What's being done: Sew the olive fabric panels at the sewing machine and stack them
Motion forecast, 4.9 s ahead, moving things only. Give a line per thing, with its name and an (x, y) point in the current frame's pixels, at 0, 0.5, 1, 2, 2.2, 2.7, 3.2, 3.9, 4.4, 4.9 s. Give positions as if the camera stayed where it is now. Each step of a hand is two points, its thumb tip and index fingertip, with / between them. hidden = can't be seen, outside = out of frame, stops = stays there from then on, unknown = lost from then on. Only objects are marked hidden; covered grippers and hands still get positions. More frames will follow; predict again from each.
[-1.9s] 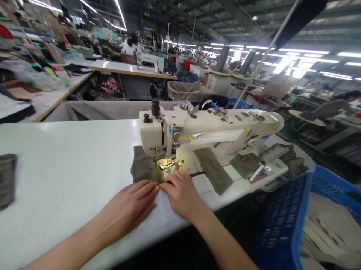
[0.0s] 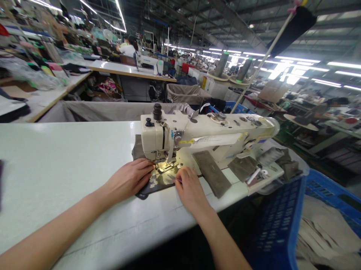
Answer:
olive fabric panel with label: (139, 150) (132, 149) (74, 161) stops
olive fabric panel with label: (212, 173) (209, 166) (210, 167) (146, 214) (148, 213) (147, 210) (147, 207) (148, 205) (149, 191) (149, 192)
pink thread snips: (177, 178) (196, 186) (221, 195) (185, 231) (177, 240) (169, 246) (169, 242) (170, 234) (187, 226) (176, 255)
left hand: (152, 173)/(158, 171) (143, 176)/(146, 167) unknown
right hand: (177, 179)/(176, 181) (205, 180)/(208, 178) (216, 188)/(211, 187) (171, 229)/(171, 220) (175, 237)/(163, 231) (170, 231)/(164, 231) (171, 232)/(166, 233) (171, 230)/(166, 226) (180, 229)/(179, 231) (169, 235)/(165, 246)

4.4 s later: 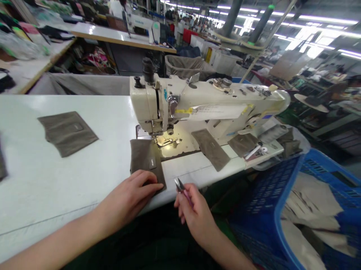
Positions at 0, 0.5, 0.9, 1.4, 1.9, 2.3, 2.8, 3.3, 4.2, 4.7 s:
pink thread snips: (183, 191) (172, 213) (172, 214) (171, 213) (171, 213) (168, 215) (169, 217) (168, 216) (164, 217) (182, 202)
right hand: (176, 194)/(176, 195) (166, 198)/(163, 207) (166, 199)/(164, 207) (166, 199)/(164, 208) (164, 198)/(162, 208) (164, 198)/(157, 210) (165, 198)/(157, 211) (164, 198)/(157, 211) (165, 195)/(154, 210) (171, 195)/(170, 203)

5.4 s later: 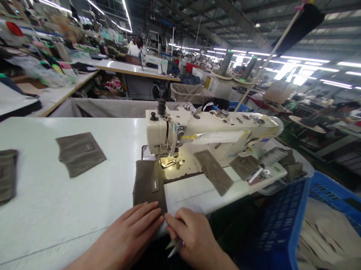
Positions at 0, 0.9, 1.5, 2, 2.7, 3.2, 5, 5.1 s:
olive fabric panel with label: (149, 188) (149, 179) (147, 167) (146, 157) (143, 148) (142, 145) (101, 160) (101, 160)
olive fabric panel with label: (213, 172) (213, 172) (213, 172) (213, 172) (213, 172) (213, 172) (159, 213) (159, 216)
pink thread snips: (175, 245) (172, 220) (170, 202) (168, 188) (164, 179) (164, 181) hidden (200, 207)
left hand: (150, 229)/(166, 222) (153, 218)/(163, 207) (153, 202)/(163, 193) (151, 189)/(162, 181) (151, 173)/(159, 169) (152, 170)/(159, 165) (155, 199)/(162, 192) (149, 201)/(158, 193)
right hand: (171, 227)/(164, 216) (170, 210)/(164, 209) (168, 194)/(164, 194) (167, 183)/(163, 184) (165, 174)/(160, 172) (164, 178)/(160, 174) unknown

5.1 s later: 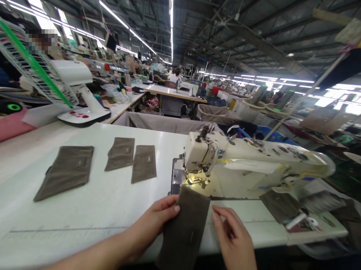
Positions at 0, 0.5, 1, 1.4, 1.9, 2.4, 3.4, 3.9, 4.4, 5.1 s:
olive fabric panel with label: (186, 227) (178, 230) (173, 241) (170, 219) (177, 214) (176, 213) (174, 208) (175, 208) (177, 195) (176, 185)
pink thread snips: (230, 231) (221, 206) (202, 215) (205, 246) (210, 252) (200, 266) (191, 259) (192, 259) (193, 260) (191, 232)
left hand: (185, 207)/(189, 203) (181, 207)/(182, 201) (181, 209)/(184, 212) (175, 178)/(170, 181) (186, 177)/(182, 179) (185, 174)/(182, 178) (183, 171)/(180, 175) (181, 194)/(184, 193) (179, 237)/(187, 233) (176, 221)/(185, 216)
right hand: (212, 212)/(208, 209) (206, 197)/(200, 203) (185, 209)/(185, 218) (189, 238)/(188, 247) (194, 242)/(194, 236) (203, 247)/(190, 240) (198, 244)/(191, 245) (199, 254)/(188, 237) (198, 251)/(188, 236) (196, 228)/(188, 220)

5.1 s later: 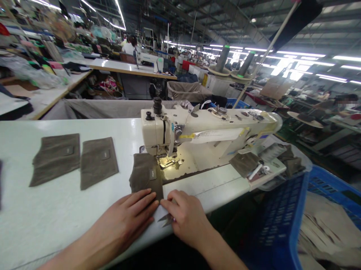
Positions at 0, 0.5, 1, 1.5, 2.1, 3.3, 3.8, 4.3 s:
olive fabric panel with label: (146, 178) (144, 165) (142, 155) (139, 147) (139, 146) (134, 167) (134, 177) (134, 193)
pink thread snips: (167, 219) (165, 197) (165, 184) hidden hidden (176, 192) (179, 192) (172, 192)
left hand: (148, 215)/(159, 206) (150, 198)/(159, 190) (149, 183)/(157, 177) (150, 172)/(156, 167) (150, 171)/(156, 166) (142, 199)/(149, 182) (125, 162)/(118, 169) (126, 174)/(119, 178)
right hand: (172, 213)/(162, 209) (168, 193)/(160, 191) (165, 179)/(158, 176) (165, 175)/(158, 172) (164, 178)/(158, 172) (181, 189)/(171, 182) (182, 189)/(174, 184) (159, 191)/(159, 182)

